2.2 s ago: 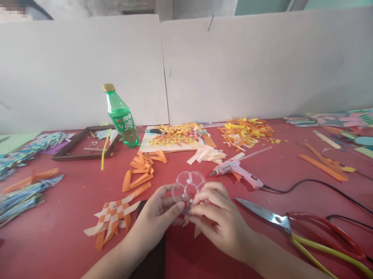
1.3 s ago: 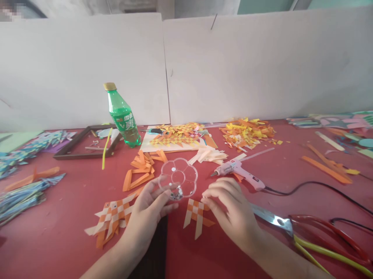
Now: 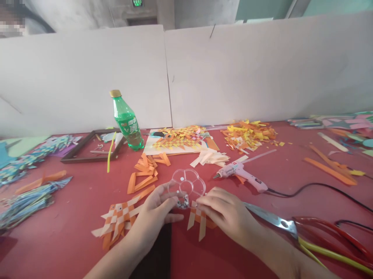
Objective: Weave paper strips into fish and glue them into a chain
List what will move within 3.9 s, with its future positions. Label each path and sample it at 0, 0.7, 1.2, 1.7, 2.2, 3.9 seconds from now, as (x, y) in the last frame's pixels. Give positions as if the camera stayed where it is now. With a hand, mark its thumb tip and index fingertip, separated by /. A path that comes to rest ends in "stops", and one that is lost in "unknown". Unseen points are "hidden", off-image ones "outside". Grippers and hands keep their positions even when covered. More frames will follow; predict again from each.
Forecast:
clear flower-shaped plastic box: (186, 189) (182, 176) stops
black smartphone: (159, 252) (159, 252) (159, 252) (163, 243) (159, 239) hidden
left hand: (179, 193)/(174, 182) (174, 193)/(170, 182) (172, 227)/(166, 208) (165, 261)/(151, 220) (171, 227)/(171, 215) unknown
right hand: (201, 206)/(196, 203) (199, 199)/(190, 181) (206, 197)/(197, 191) (210, 199)/(201, 193) (211, 197)/(203, 194) (257, 182)/(252, 177)

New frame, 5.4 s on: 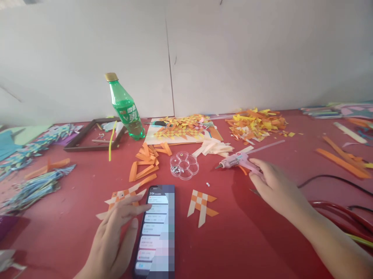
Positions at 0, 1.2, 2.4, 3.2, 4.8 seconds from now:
pink hot glue gun: (242, 160) (242, 160) (242, 160) (242, 161) (260, 158)
left hand: (135, 220)/(146, 205) (134, 242)/(151, 219) (142, 252)/(154, 206) (163, 225)/(162, 188) (200, 211)/(197, 205)
right hand: (255, 170)/(251, 161) (253, 171)/(251, 161) (254, 170)/(251, 161) (252, 172)/(250, 160) (246, 172)/(241, 166)

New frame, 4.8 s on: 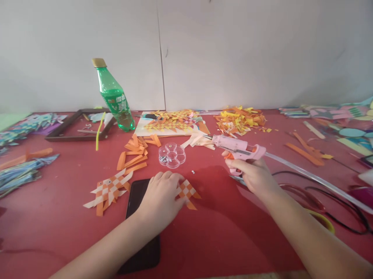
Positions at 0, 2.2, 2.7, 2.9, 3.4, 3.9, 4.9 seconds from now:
pink hot glue gun: (239, 147) (228, 193) (226, 191) (225, 188) (222, 179) (227, 159) (223, 156)
orange and cream woven paper fish: (186, 191) (178, 178) (178, 178) (179, 178) (179, 180) (176, 175) (178, 175)
left hand: (184, 195)/(182, 189) (183, 179)/(178, 182) (182, 178)/(178, 182) (182, 178)/(178, 182) (183, 180)/(178, 184) (176, 173)/(171, 179) (177, 173)/(173, 179)
right hand: (226, 159)/(222, 154) (220, 189)/(221, 194) (218, 189)/(224, 195) unknown

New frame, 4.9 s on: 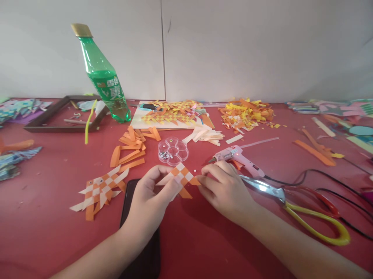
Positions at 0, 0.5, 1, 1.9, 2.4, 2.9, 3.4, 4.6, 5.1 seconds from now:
orange and cream woven paper fish: (181, 177) (190, 187) (194, 190) (195, 190) (197, 194) stops
small googly eye: (202, 176) (205, 179) (208, 181) (206, 183) (202, 185) (199, 186) hidden hidden (198, 185)
left hand: (180, 174)/(175, 180) (191, 183)/(187, 188) (195, 187)/(191, 193) (196, 188)/(191, 194) (199, 192)/(196, 196) (197, 193)/(195, 197) (194, 195)/(199, 197) (193, 196)/(199, 198) (193, 189)/(192, 181)
right hand: (200, 179)/(200, 183) (211, 179)/(209, 181) (214, 184)/(212, 186) (211, 184)/(205, 182) (208, 186)/(197, 191) (203, 194)/(205, 176) (205, 192)/(203, 192) (205, 194)/(205, 197) (211, 193)/(204, 182)

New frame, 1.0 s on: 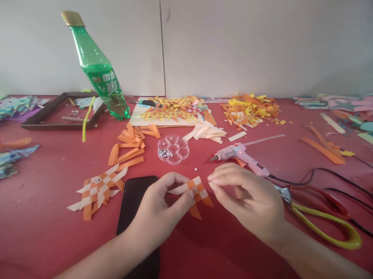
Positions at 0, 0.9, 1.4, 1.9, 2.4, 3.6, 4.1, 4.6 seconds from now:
small googly eye: (210, 181) (208, 183) (204, 185) (200, 187) hidden hidden (199, 186) hidden
left hand: (196, 187)/(192, 193) (197, 188)/(192, 194) (200, 193)/(197, 196) (198, 193)/(196, 198) (195, 196)/(200, 198) (193, 196)/(200, 199) (193, 189)/(193, 181) (186, 186)/(187, 170)
right hand: (216, 184)/(214, 187) (213, 184)/(206, 182) (210, 186)/(198, 192) (204, 194)/(206, 176) (206, 193)/(205, 193) (207, 195)/(206, 198) (212, 194)/(206, 183) (217, 190)/(213, 192)

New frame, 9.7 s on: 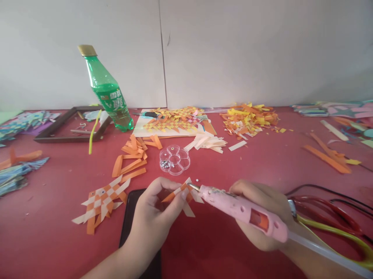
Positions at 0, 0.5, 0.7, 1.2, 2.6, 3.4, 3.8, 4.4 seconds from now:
pink hot glue gun: hidden (239, 152) (239, 160) (241, 162) stops
orange and cream woven paper fish: (185, 192) (183, 189) (183, 189) (185, 191) (191, 198) (195, 209) (197, 211) (203, 210)
small googly eye: (197, 180) (197, 180) (197, 180) hidden (212, 196) hidden hidden (207, 208)
left hand: (187, 187)/(180, 197) (182, 184)/(172, 187) (183, 186)/(172, 188) (185, 187)/(175, 190) (195, 195)/(187, 200) (203, 214)/(196, 215) (202, 212)/(198, 216) (196, 211)/(196, 214)

